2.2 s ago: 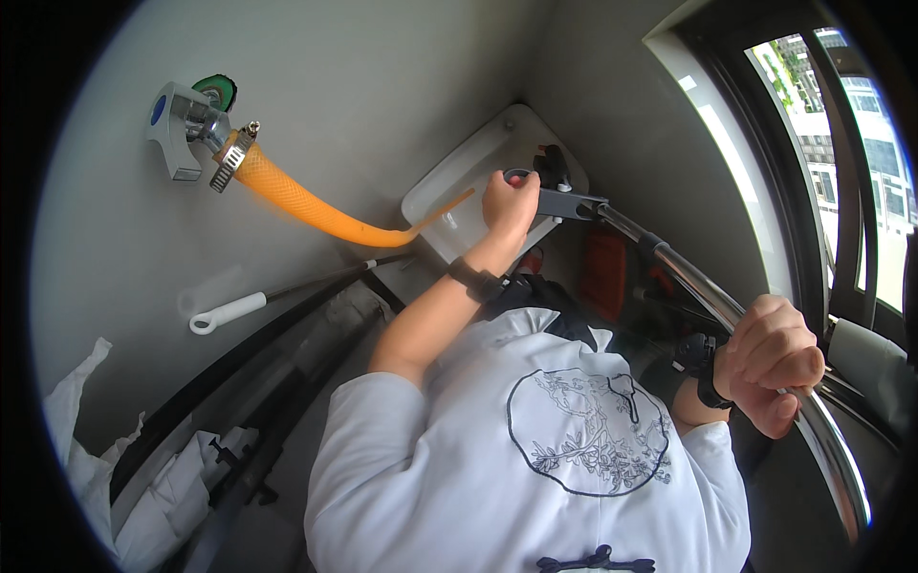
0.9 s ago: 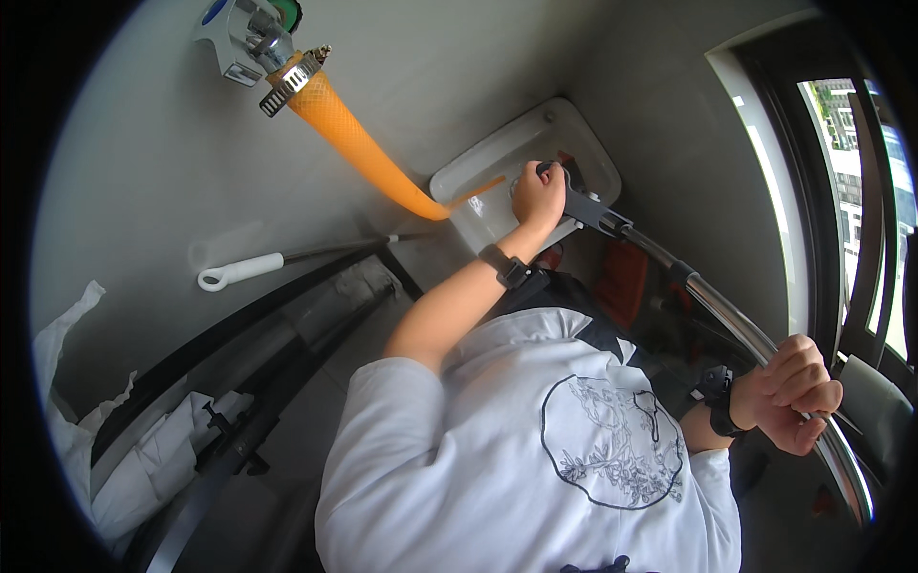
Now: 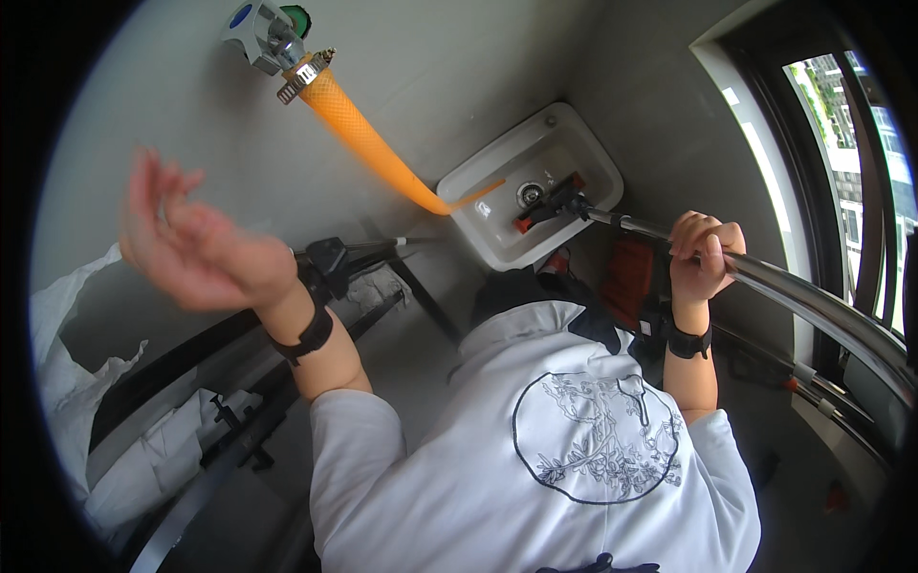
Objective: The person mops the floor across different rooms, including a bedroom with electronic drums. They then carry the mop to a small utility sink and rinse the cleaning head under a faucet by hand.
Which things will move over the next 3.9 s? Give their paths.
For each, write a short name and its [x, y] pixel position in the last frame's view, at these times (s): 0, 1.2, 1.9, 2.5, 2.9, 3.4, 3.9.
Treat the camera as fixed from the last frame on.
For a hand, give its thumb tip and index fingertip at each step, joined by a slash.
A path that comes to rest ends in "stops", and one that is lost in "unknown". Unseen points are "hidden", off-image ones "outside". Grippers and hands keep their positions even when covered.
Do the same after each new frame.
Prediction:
sponge mop with metal pole: [638, 226] [611, 219] [612, 243] [619, 234] [619, 218] [605, 230] [585, 233]
left hand: [181, 209]/[155, 155] outside outside outside outside [386, 186]/[363, 173] [546, 180]/[534, 179]
right hand: [710, 232]/[703, 244] [624, 215]/[626, 231] [635, 268]/[641, 279] [650, 247]/[651, 262] [652, 218]/[649, 234] [645, 260]/[640, 275] [650, 267]/[647, 283]

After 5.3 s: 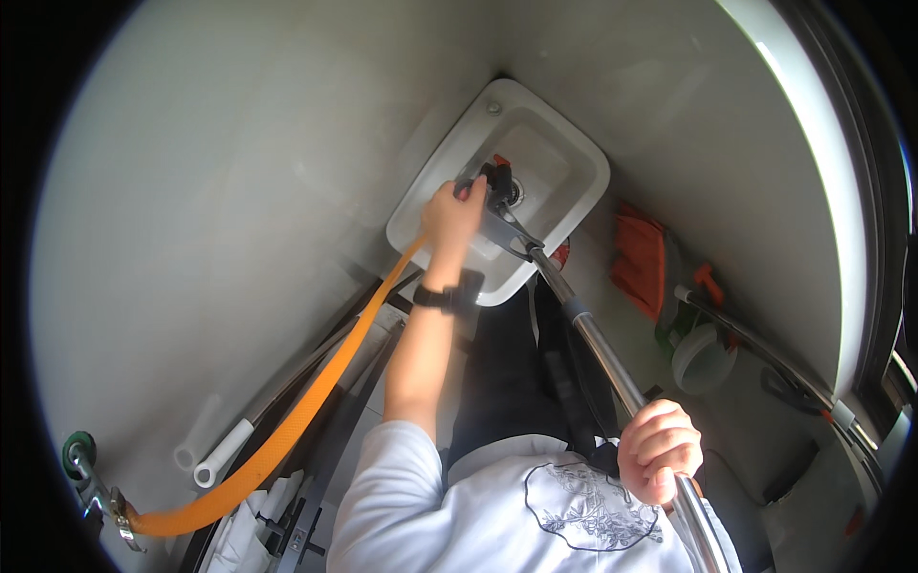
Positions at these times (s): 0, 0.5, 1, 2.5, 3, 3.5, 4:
sponge mop with metal pole: [577, 311] [598, 335] [581, 327] [565, 306] [561, 300] [546, 307] [529, 305]
left hand: [485, 186]/[462, 200] [561, 282]/[534, 279] [465, 198]/[457, 201] [486, 210]/[474, 202] [484, 205]/[474, 201] [483, 201]/[475, 204] [482, 193]/[475, 201]
right hand: [657, 474]/[651, 470] [674, 505]/[670, 492] [652, 494]/[658, 483] [646, 453]/[642, 445] [633, 452]/[632, 445] [601, 470]/[609, 456] [558, 484]/[569, 465]

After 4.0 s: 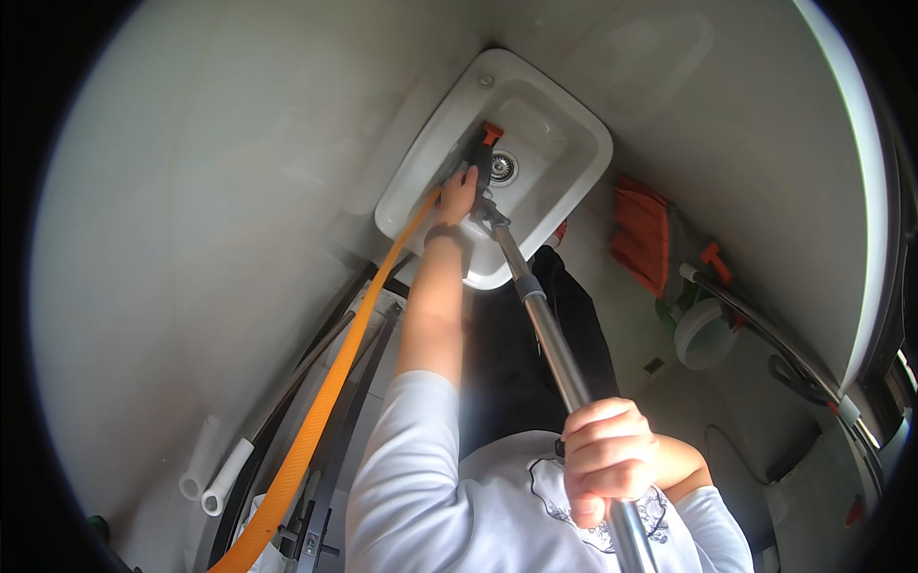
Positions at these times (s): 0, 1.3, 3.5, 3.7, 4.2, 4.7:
sponge mop with metal pole: [531, 291] [613, 372] [604, 339] [636, 373] [616, 325] [585, 287]
left hand: [472, 168]/[465, 177] [502, 233]/[464, 214] [459, 190]/[445, 209] [524, 250]/[487, 248] [453, 194]/[440, 198] [495, 112]/[477, 98]
right hand: [575, 505]/[586, 480] outside/[694, 553] [716, 563]/[706, 550] outside [731, 563]/[728, 542] [727, 463]/[716, 454]

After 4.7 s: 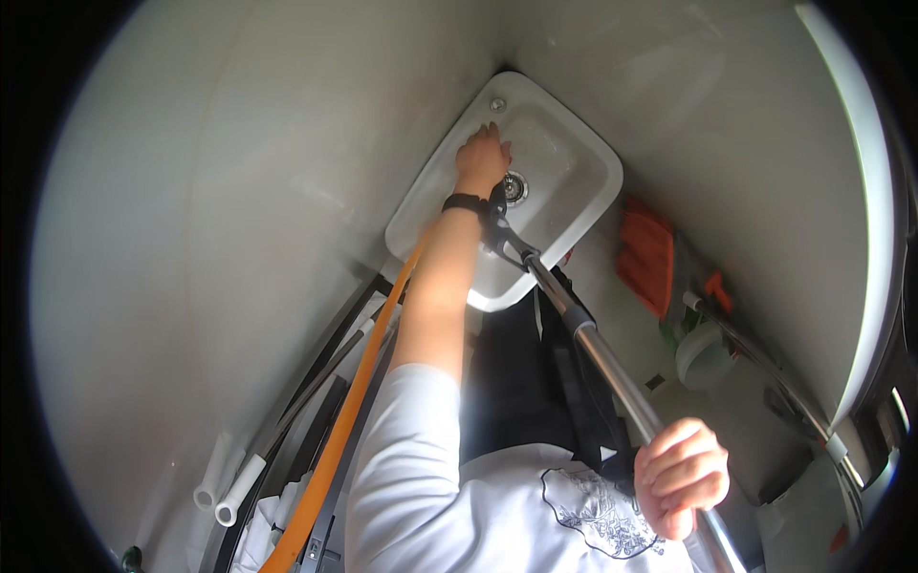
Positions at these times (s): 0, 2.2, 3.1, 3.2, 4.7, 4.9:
sponge mop with metal pole: [579, 322] [593, 386] [586, 385] [581, 394] [527, 324] [553, 353]
left hand: [510, 139]/[494, 124] [544, 260]/[536, 247] [525, 256]/[528, 243] [530, 283]/[532, 259] [541, 372]/[517, 366] [546, 386]/[520, 373]
right hand: [680, 502]/[676, 491] [595, 565]/[594, 549] outside outside unknown

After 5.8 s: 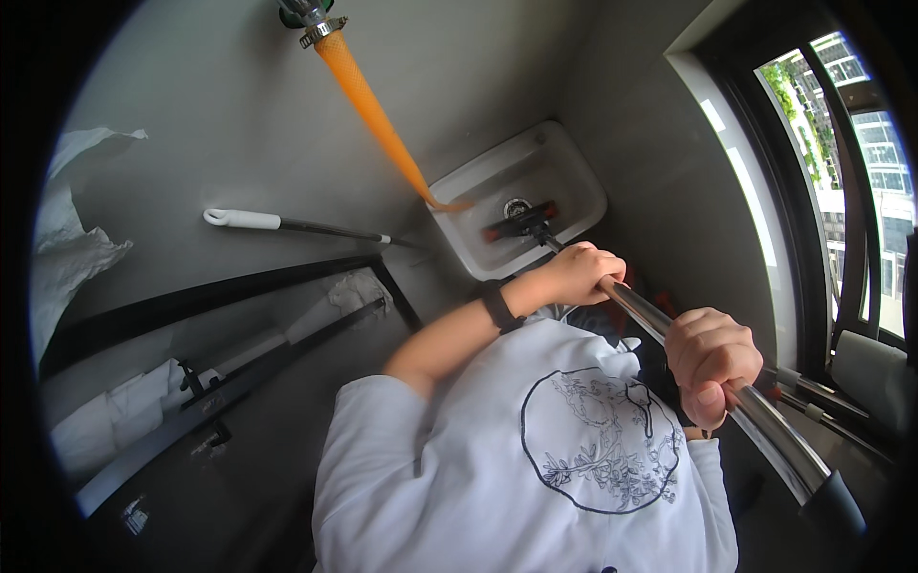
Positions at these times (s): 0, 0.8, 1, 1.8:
sponge mop with metal pole: [624, 297] [625, 252] [619, 251] [643, 266]
left hand: [621, 290]/[606, 279] [627, 267]/[623, 256] [625, 265]/[617, 256] outside
right hand: [695, 393]/[703, 385] [732, 287]/[722, 296] [719, 285]/[710, 290] [714, 277]/[711, 279]

